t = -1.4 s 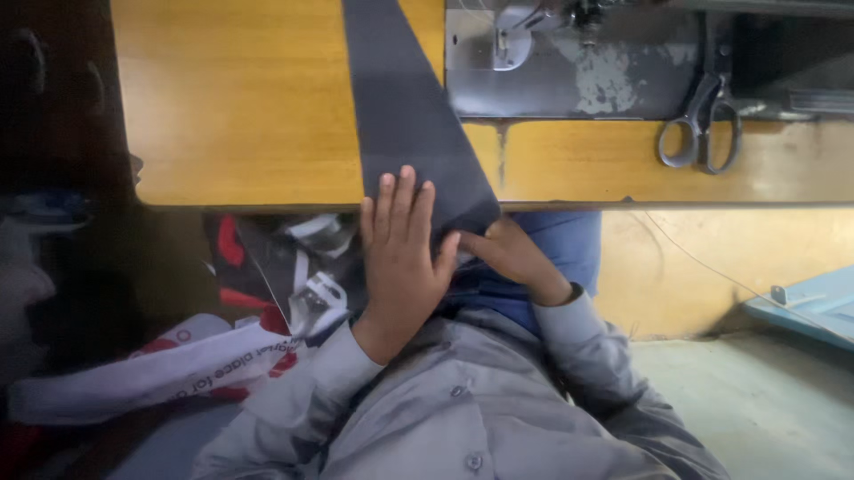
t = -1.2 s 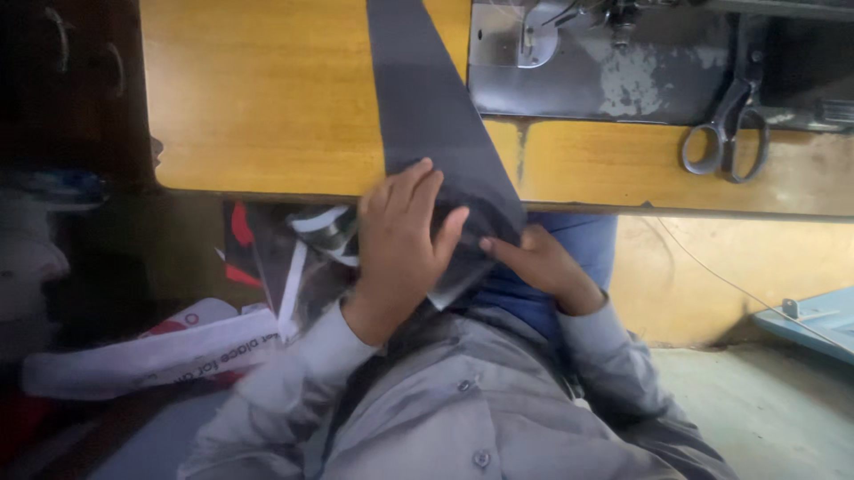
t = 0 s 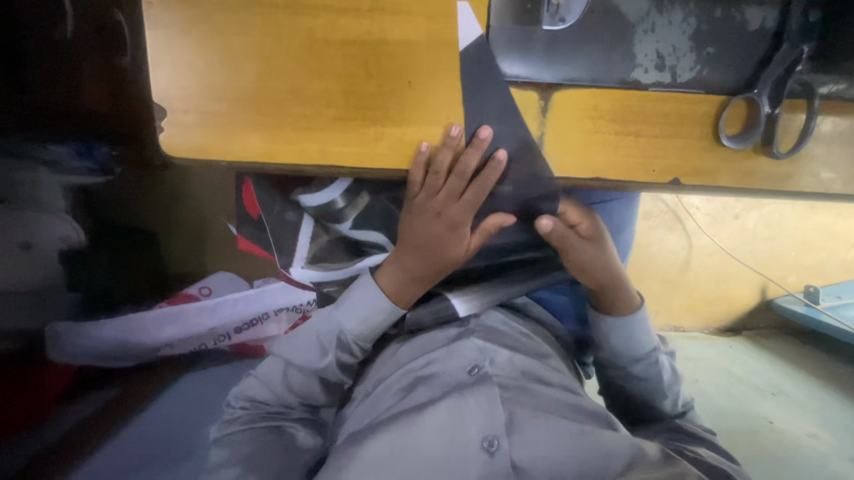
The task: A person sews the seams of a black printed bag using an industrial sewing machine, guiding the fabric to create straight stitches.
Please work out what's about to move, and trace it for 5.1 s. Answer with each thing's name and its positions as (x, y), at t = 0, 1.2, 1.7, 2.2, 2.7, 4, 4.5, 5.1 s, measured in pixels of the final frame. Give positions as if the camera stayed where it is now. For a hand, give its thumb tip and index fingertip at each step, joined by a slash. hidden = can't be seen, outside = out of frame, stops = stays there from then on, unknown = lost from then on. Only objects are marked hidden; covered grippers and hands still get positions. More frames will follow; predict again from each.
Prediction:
black printed bag: (487, 213) (500, 224) stops
left hand: (517, 223)/(505, 155) (538, 93)/(546, 85) (527, 73)/(529, 79) (525, 83)/(515, 87) (519, 89)/(523, 70) (519, 91)/(530, 66) (551, 118)/(533, 54) (559, 155)/(533, 54)
right hand: (539, 217)/(525, 206) (545, 226)/(547, 180) (548, 227)/(548, 182) (547, 230)/(542, 183) (547, 233)/(544, 183) (546, 231)/(547, 187) stops

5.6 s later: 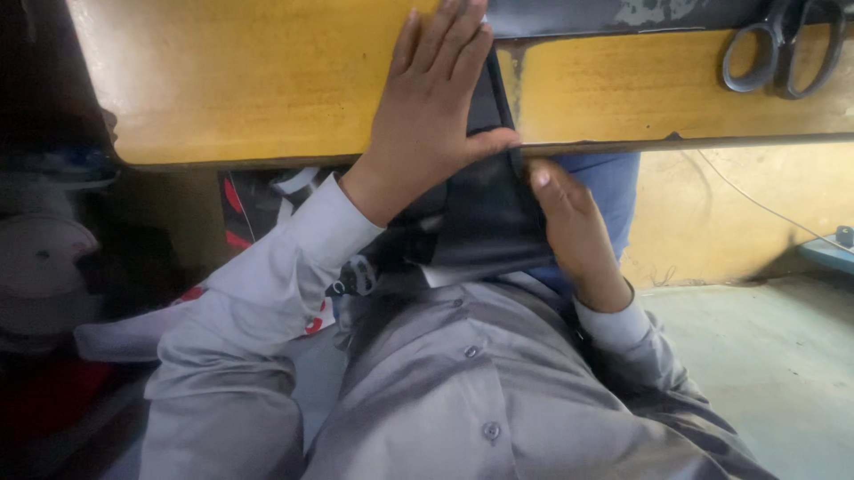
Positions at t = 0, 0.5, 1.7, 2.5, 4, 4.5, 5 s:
black printed bag: (480, 208) (484, 210) (490, 211) (491, 207) (487, 205) (486, 192) (483, 184)
left hand: (524, 134)/(494, 27) (526, 129)/(485, 44) (489, 30)/(472, 47) (479, 10)/(486, 31) unknown
right hand: (537, 169)/(512, 164) (519, 169)/(524, 192) (532, 180)/(540, 158) (540, 175)/(523, 147) (537, 137)/(523, 102) (541, 107)/(528, 69) (536, 110)/(527, 71)

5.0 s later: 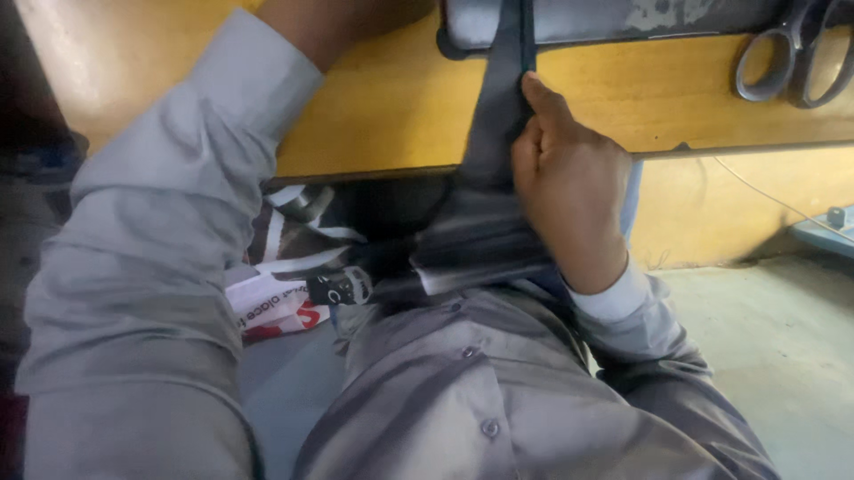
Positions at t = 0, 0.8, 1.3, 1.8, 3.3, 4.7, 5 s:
black printed bag: (483, 197) (478, 195) (476, 191) (467, 223) (472, 228) (472, 185) (469, 174)
left hand: (390, 89)/(399, 57) (425, 88)/(430, 43) unknown
right hand: (539, 125)/(529, 81) (534, 122)/(525, 79) (531, 125)/(523, 79) (527, 142)/(522, 102) (532, 172)/(525, 132) (527, 100)/(524, 47) (528, 76)/(520, 25)

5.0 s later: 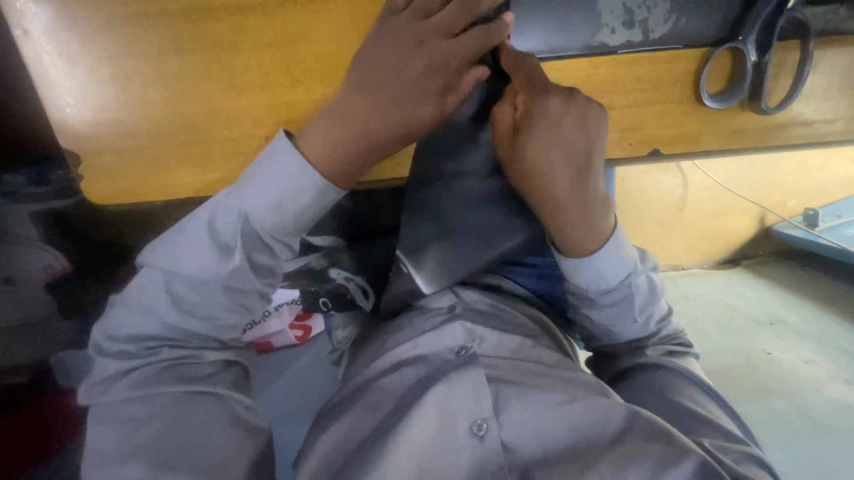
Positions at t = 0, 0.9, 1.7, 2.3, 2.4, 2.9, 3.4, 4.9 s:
black printed bag: (458, 187) (502, 289) (449, 239) (449, 244) (450, 243) (451, 247) (465, 290) (448, 258)
left hand: (486, 76)/(509, 24) (531, 213)/(507, 205) (534, 322)/(510, 322) (526, 314)/(511, 317) (526, 315)/(510, 315) (528, 317)/(513, 318) (525, 218)/(512, 211) (485, 155)/(486, 147)
right hand: (510, 94)/(501, 48) (528, 378)/(559, 384) (514, 346)/(542, 353) (544, 266)/(547, 246) (527, 247)/(533, 221) (520, 237)/(529, 219) (523, 242)/(525, 219) (509, 238)/(510, 204)

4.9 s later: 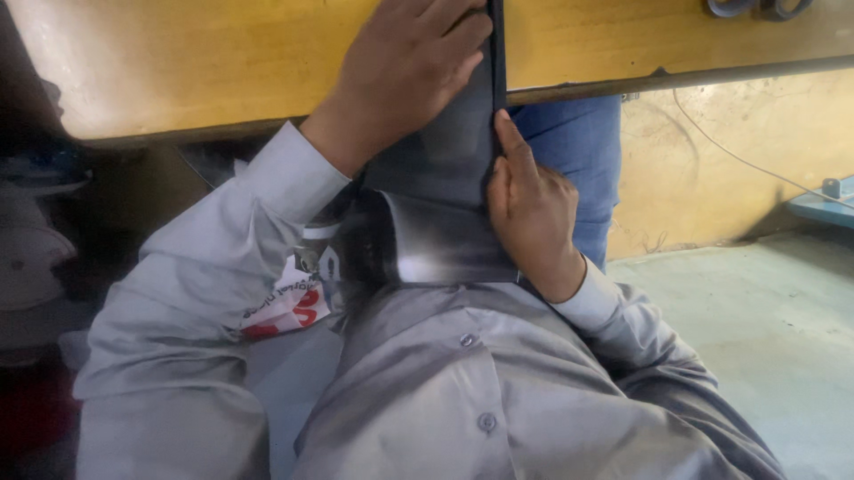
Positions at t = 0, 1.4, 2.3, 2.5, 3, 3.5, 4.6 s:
left hand: (476, 58)/(475, 41) (481, 94)/(506, 56) (477, 102)/(507, 63) (477, 101)/(507, 63) (473, 97)/(505, 69) (479, 96)/(505, 71) (471, 98)/(504, 70)

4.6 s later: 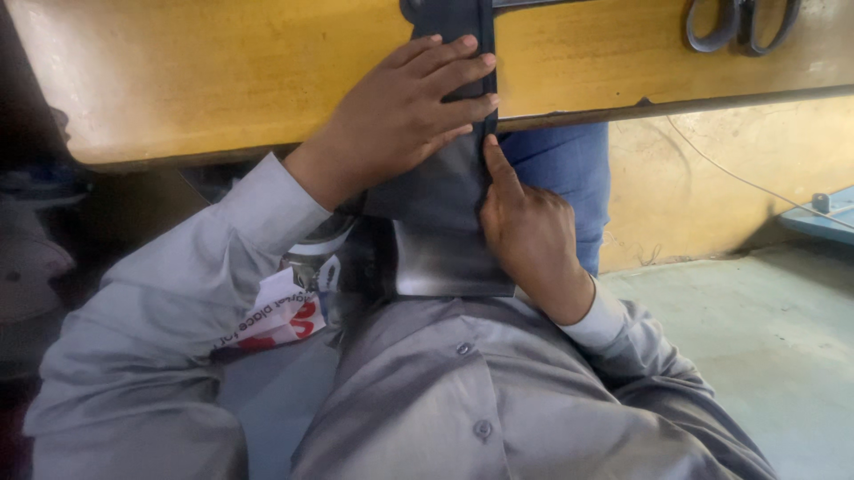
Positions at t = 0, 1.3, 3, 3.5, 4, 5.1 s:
black printed bag: (431, 195) (418, 153) (410, 86) hidden hidden (382, 46)
black-handled tailor's scissors: (743, 16) (743, 16) (743, 16) outside outside (501, 153)
left hand: (463, 129)/(493, 105) (456, 63)/(482, 27) outside unknown
right hand: (494, 192)/(492, 141) (492, 131)/(489, 74) (486, 24)/outside outside outside (470, 224)/(476, 217)

